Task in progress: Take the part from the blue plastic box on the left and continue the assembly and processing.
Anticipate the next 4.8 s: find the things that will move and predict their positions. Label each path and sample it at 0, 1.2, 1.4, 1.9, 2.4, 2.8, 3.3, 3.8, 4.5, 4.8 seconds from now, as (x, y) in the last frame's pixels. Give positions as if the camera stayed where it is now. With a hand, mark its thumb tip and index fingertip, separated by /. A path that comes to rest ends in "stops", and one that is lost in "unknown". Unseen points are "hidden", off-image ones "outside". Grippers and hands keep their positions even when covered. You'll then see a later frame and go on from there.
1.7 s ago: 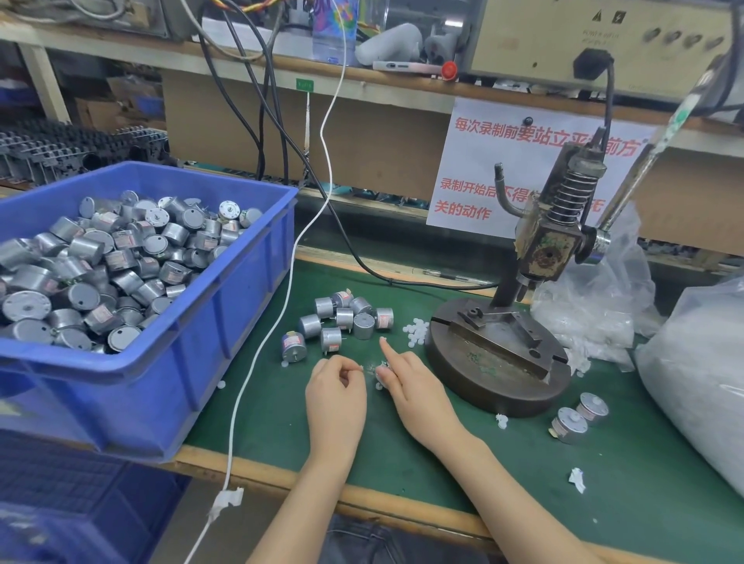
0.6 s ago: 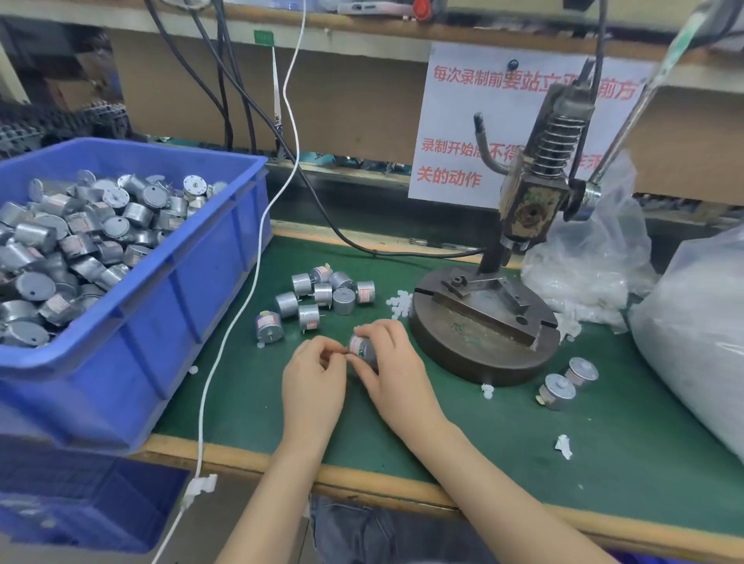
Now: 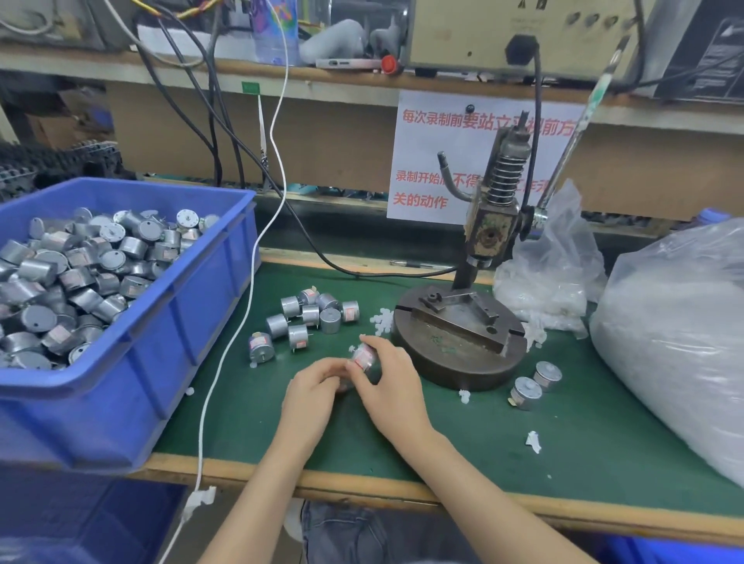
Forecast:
small silver motor: (365, 358) (465, 305) (465, 305) (465, 305) (465, 305) (463, 306) (508, 382) (513, 390) stops
metal press lever: (580, 126) (580, 126) (580, 126) (614, 184) (582, 125) stops
tiny white plastic gear: hidden hidden hidden hidden hidden hidden hidden hidden (453, 393) (407, 387)
left hand: (331, 385)/(359, 369) (339, 381)/(359, 386) (332, 378)/(354, 385) stops
right hand: (349, 360)/(359, 331) (481, 292)/(503, 267) (524, 242)/(522, 212) (551, 189)/(557, 192) (474, 312)/(488, 294) (449, 306)/(465, 294) (489, 389)/(501, 372) (494, 412)/(506, 375) (459, 380)/(455, 377) (429, 390)/(427, 384)

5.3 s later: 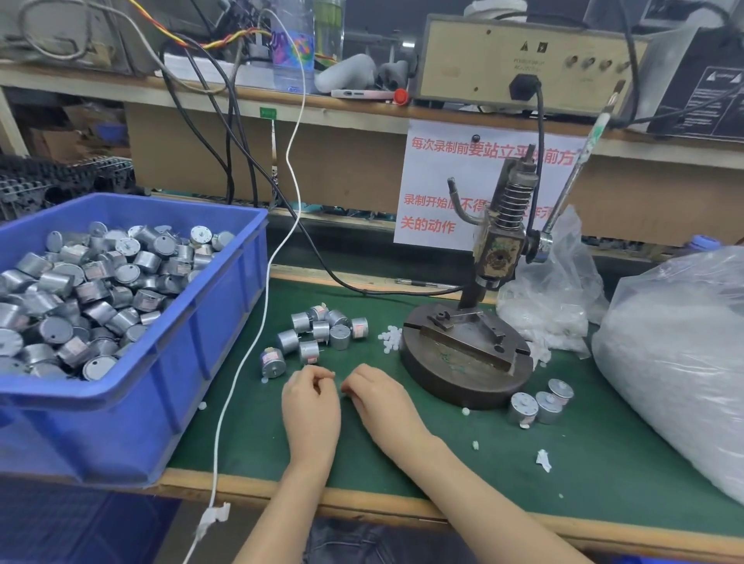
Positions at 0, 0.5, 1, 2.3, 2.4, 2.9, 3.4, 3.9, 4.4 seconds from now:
small silver motor: (308, 351) (308, 351) (309, 352) (354, 372) (353, 373) (347, 375) (346, 376) (349, 377) (386, 370)
left hand: (317, 382)/(330, 376) (318, 386)/(331, 377) (316, 389)/(330, 390) (323, 384)/(334, 389) (322, 384)/(335, 386) (323, 390)/(325, 370) (321, 392)/(326, 365) (319, 391)/(326, 356) (321, 398)/(344, 389)
right hand: (355, 382)/(346, 380) (358, 360)/(347, 350) (313, 357)/(312, 338) (350, 367)/(350, 343) (349, 368)/(349, 343) (342, 375)/(343, 342) (339, 376)/(341, 343) (339, 377)/(344, 346) (367, 371)/(378, 346)

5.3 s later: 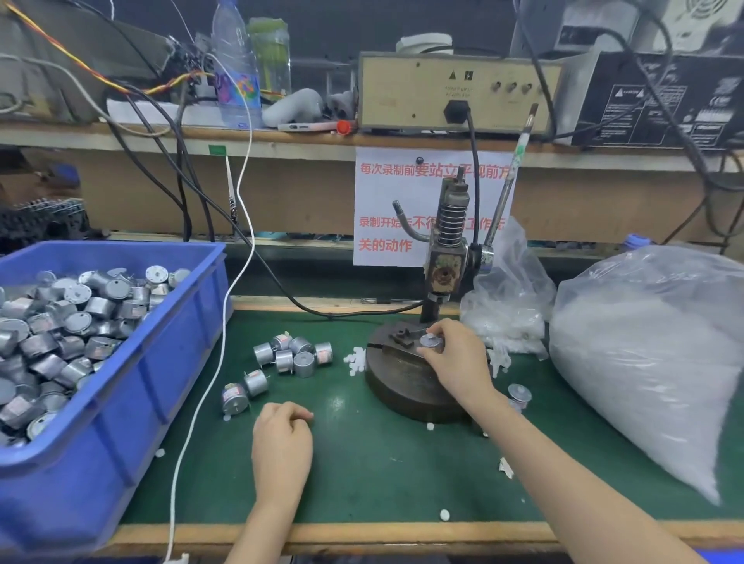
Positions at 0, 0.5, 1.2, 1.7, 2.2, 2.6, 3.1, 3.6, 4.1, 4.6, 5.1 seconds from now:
small silver motor: (430, 343) (431, 335) (430, 337) (430, 337) (427, 337) (444, 394) (467, 424) hidden hidden hidden (464, 424)
metal press lever: (513, 173) (513, 173) (530, 194) (512, 174) stops
tiny white plastic gear: (430, 426) (430, 426) (430, 426) (430, 426) (430, 426) (430, 426) (430, 426) (430, 426) (425, 427) (420, 427) (327, 405)
right hand: (419, 344)/(428, 330) (415, 330)/(448, 307) (502, 206)/(504, 194) (505, 275)/(494, 259) (418, 335)/(426, 323) (431, 391)/(433, 391) (453, 428)/(459, 406) (416, 455)/(417, 444) (421, 425)/(423, 413) (424, 417)/(418, 411) (336, 404)/(329, 397)

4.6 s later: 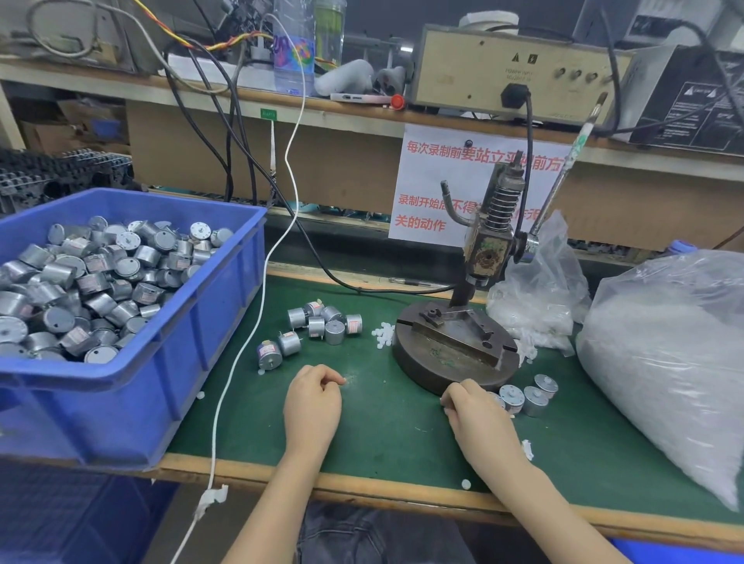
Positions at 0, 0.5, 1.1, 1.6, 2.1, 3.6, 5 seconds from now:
small silver motor: (353, 323) (353, 323) (353, 323) (353, 330) (371, 353) (355, 380) (462, 318)
tiny white plastic gear: (444, 404) (357, 371) (349, 391) (349, 391) (349, 391) hidden hidden
right hand: (449, 394)/(443, 388) (366, 372)/(359, 365) (362, 331)/(354, 324) (351, 326)/(355, 319) (359, 350)/(365, 338) (343, 379)/(347, 349) (465, 300)/(487, 289)

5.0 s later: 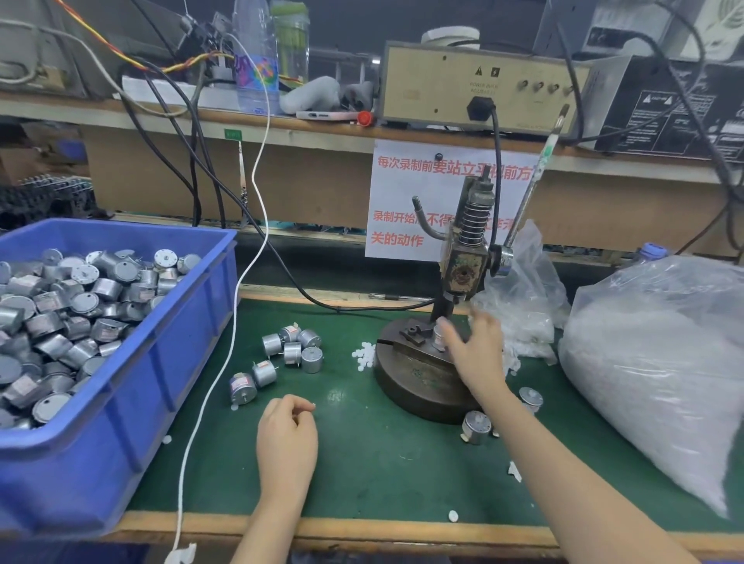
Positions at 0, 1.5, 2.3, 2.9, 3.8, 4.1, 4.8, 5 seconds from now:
small silver motor: (443, 334) (444, 335) (435, 431) stops
small silver motor: (264, 372) (264, 372) (264, 372) (274, 373) (290, 376) (299, 378) (320, 383) (336, 391)
left hand: (294, 415)/(314, 407) (294, 414)/(312, 407) (300, 421)/(302, 397) (277, 386)/(257, 357) (294, 395)/(285, 368) (306, 384)/(299, 355) (327, 388)/(312, 343) (314, 386)/(303, 343)
right hand: (444, 317)/(466, 303) (434, 338)/(442, 325) (416, 444)/(424, 415) (364, 377)/(360, 355) (316, 410)/(311, 405) (318, 403)/(315, 400) (330, 375)/(306, 379) (338, 375)/(328, 385)

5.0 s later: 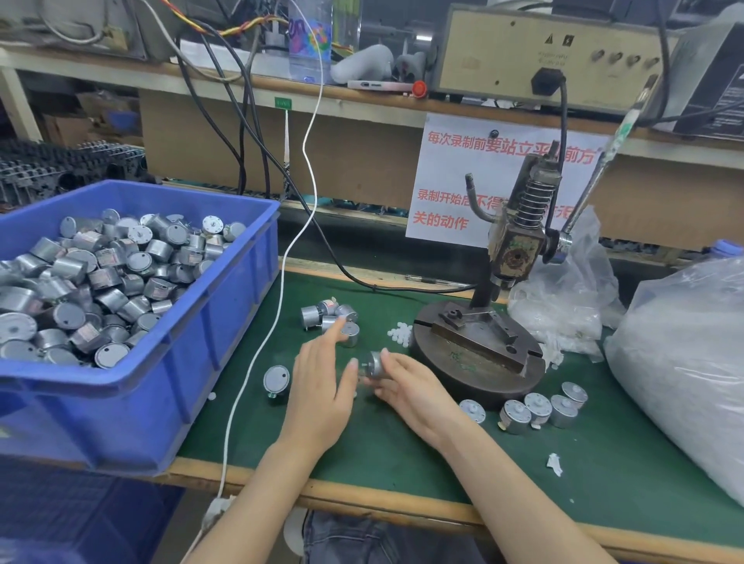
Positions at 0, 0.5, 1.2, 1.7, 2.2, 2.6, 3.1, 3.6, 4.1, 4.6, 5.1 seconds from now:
small silver motor: (375, 365) (361, 380) (357, 378) (375, 371) (370, 369) (457, 329) (488, 319) stops
metal press lever: (609, 154) (609, 154) (609, 154) (609, 154) (609, 154) (609, 154) (609, 154) (609, 155) (651, 212) (619, 160) (619, 160)
tiny white plastic gear: (354, 394) (354, 394) hidden hidden (363, 371) hidden hidden hidden hidden hidden hidden
left hand: (355, 358)/(346, 316) (328, 350)/(329, 326) (327, 348)/(335, 328) (380, 380)/(378, 347) (377, 376)/(376, 347) (392, 387)/(383, 342) (383, 378)/(382, 350) (375, 374)/(378, 376) (370, 373)/(374, 387) (371, 374)/(372, 389) (373, 375)/(368, 390)
right hand: (376, 351)/(366, 359) (356, 368)/(354, 344) (338, 384)/(335, 348) (381, 337)/(365, 359) (381, 386)/(363, 341) (444, 330)/(454, 313) (472, 321)/(489, 308) (586, 192)/(581, 176) (598, 220)/(609, 220) (605, 256)/(615, 229) (474, 321)/(486, 307)

